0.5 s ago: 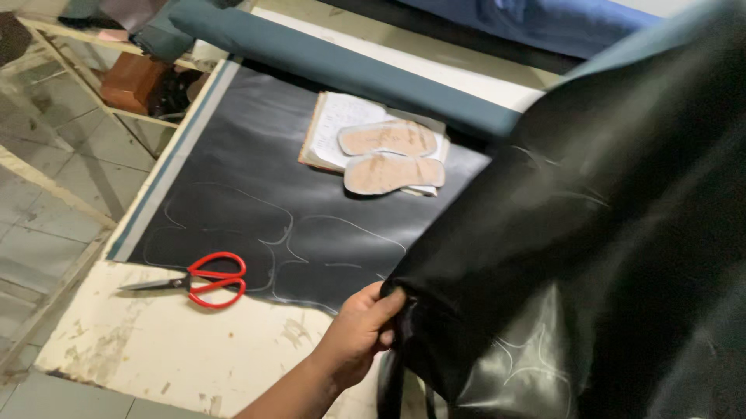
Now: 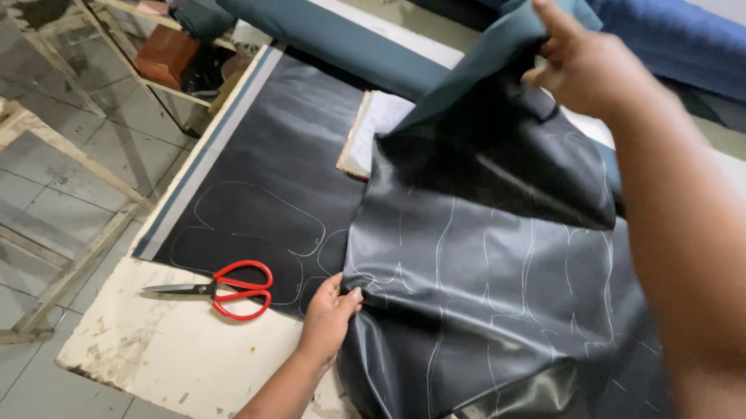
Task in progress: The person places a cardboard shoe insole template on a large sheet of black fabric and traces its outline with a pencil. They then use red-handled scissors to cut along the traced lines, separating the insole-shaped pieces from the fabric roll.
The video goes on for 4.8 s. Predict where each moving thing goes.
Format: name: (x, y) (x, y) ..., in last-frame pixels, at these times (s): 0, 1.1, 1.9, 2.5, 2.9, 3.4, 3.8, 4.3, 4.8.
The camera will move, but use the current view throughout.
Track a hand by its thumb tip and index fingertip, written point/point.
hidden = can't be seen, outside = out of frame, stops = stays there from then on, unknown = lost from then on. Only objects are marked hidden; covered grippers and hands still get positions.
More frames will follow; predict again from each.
black fabric piece with traced outlines and teal backing: (490, 256) (457, 263) (459, 255) (465, 258) (465, 251) (470, 242) (472, 225) (472, 207) (475, 255)
left hand: (359, 291)/(357, 274) (293, 388)/(297, 380) (322, 408)/(298, 390) (375, 413)/(390, 387) (380, 389)/(371, 367) (384, 365)/(383, 347) (387, 350)/(391, 328) (381, 323)/(393, 304) (358, 411)/(381, 388)
right hand: (527, 77)/outside outside outside outside/(516, 415) outside/(495, 405) (495, 409)/(498, 385) (487, 386)/(497, 368) (506, 359)/(511, 337) outside

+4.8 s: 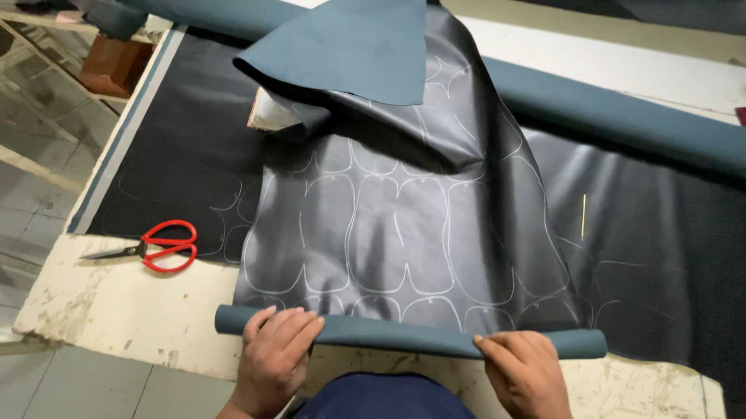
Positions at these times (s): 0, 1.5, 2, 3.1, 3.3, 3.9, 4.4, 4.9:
black fabric piece with traced outlines and teal backing: (396, 186) (370, 169) (369, 153) (368, 212) (369, 211) (367, 180) (367, 200) (377, 247)
left hand: (303, 344)/(318, 319) (321, 309)/(310, 286) (324, 283)/(318, 264) (307, 376)/(316, 352) (310, 347)/(303, 322) (323, 316)/(315, 289) (294, 316)/(300, 296) (292, 374)/(297, 340)
right hand: (487, 357)/(480, 341) (448, 290)/(442, 275) (429, 266)/(432, 247) (455, 352)/(437, 332) (450, 329)/(441, 294) (452, 287)/(456, 267) (483, 300)/(477, 285) (459, 340)/(455, 316)

